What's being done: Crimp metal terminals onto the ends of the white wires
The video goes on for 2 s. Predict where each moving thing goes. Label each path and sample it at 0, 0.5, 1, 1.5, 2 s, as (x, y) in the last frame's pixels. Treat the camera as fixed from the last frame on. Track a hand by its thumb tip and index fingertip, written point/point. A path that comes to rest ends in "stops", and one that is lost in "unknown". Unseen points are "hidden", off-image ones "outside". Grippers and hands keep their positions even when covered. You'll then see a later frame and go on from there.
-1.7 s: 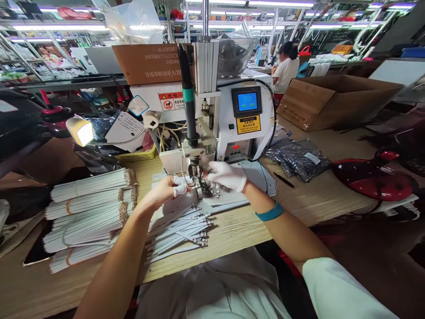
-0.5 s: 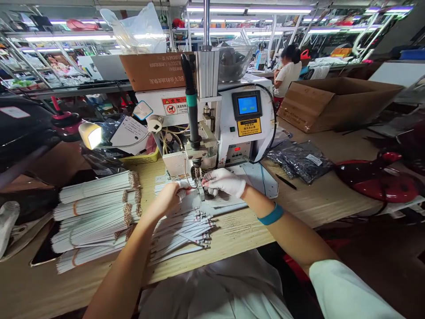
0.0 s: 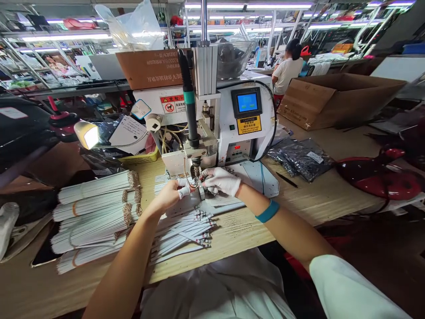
small metal terminal: (200, 181) (200, 180) (199, 181) (197, 188) (200, 189)
right hand: (202, 186)/(202, 179) (201, 185)/(202, 178) (202, 185)/(203, 178) (209, 177)/(208, 175) (203, 188)/(206, 192)

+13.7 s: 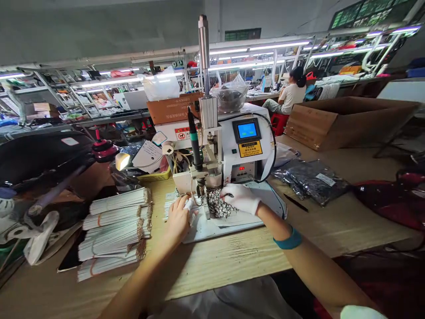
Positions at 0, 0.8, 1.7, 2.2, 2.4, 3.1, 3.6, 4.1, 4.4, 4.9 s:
small metal terminal: hidden hidden (220, 205) (210, 199) (211, 197) (206, 200) stops
left hand: (193, 209)/(192, 202) (199, 222)/(194, 221) (189, 214)/(197, 210) (193, 208)/(196, 210) (192, 206)/(197, 207) (190, 209)/(194, 207) (194, 208)/(193, 213) (200, 209)/(197, 212) stops
right hand: (224, 198)/(220, 199) (225, 210)/(221, 210) (223, 205)/(221, 204) (214, 201)/(211, 200) (213, 200)/(211, 197) (209, 204)/(210, 199) stops

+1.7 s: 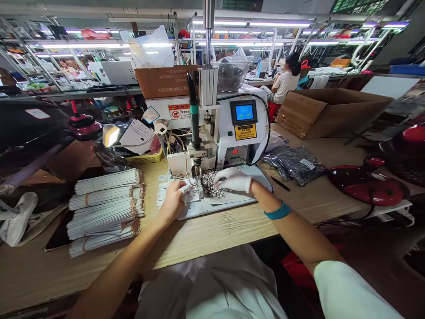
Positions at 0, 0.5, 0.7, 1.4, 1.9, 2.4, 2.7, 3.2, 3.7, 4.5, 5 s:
white wire: (179, 188) (182, 186) (181, 185) (179, 184) (180, 185) (181, 184) (182, 184) (183, 185) (183, 184) (187, 220) (187, 220)
small metal terminal: (214, 184) (205, 179) (205, 177) (201, 179) (202, 180) (200, 179) (200, 179) (200, 180) (201, 180) (210, 215) (210, 215)
left hand: (182, 194)/(190, 190) (187, 188)/(190, 190) (186, 186)/(190, 187) (184, 189)/(188, 188) (188, 189)/(186, 192) (194, 189)/(191, 192) (195, 188)/(192, 191) (194, 188)/(189, 192) (194, 188)/(188, 191) (188, 195)/(188, 194) (190, 193)/(190, 193)
right hand: (216, 186)/(214, 184) (207, 182)/(204, 181) (206, 181)/(205, 178) (203, 184)/(204, 179) (203, 184)/(203, 180) (202, 187)/(201, 179) (201, 186)/(201, 180) (201, 186)/(200, 180) (201, 184)/(202, 180) (211, 183)/(207, 183) (204, 183)/(204, 183)

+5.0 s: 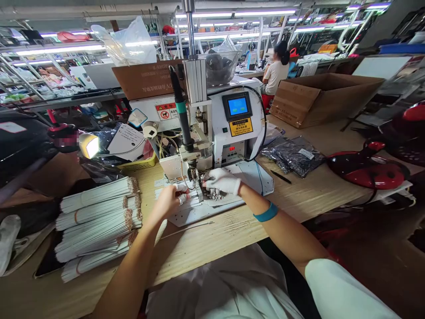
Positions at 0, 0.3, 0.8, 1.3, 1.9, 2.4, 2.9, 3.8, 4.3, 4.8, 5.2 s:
white wire: (178, 194) (180, 193) (178, 191) (180, 190) (181, 189) (180, 189) (178, 196) (187, 224) stops
white wire: hidden hidden hidden hidden hidden hidden hidden (180, 190) (179, 192) (177, 193) (186, 216)
small metal terminal: (205, 183) (203, 181) (200, 183) (198, 184) (199, 185) (198, 184) (198, 195) hidden hidden hidden hidden
small metal terminal: hidden hidden hidden hidden hidden hidden (205, 185) (200, 185) (199, 185) (197, 191) (209, 215)

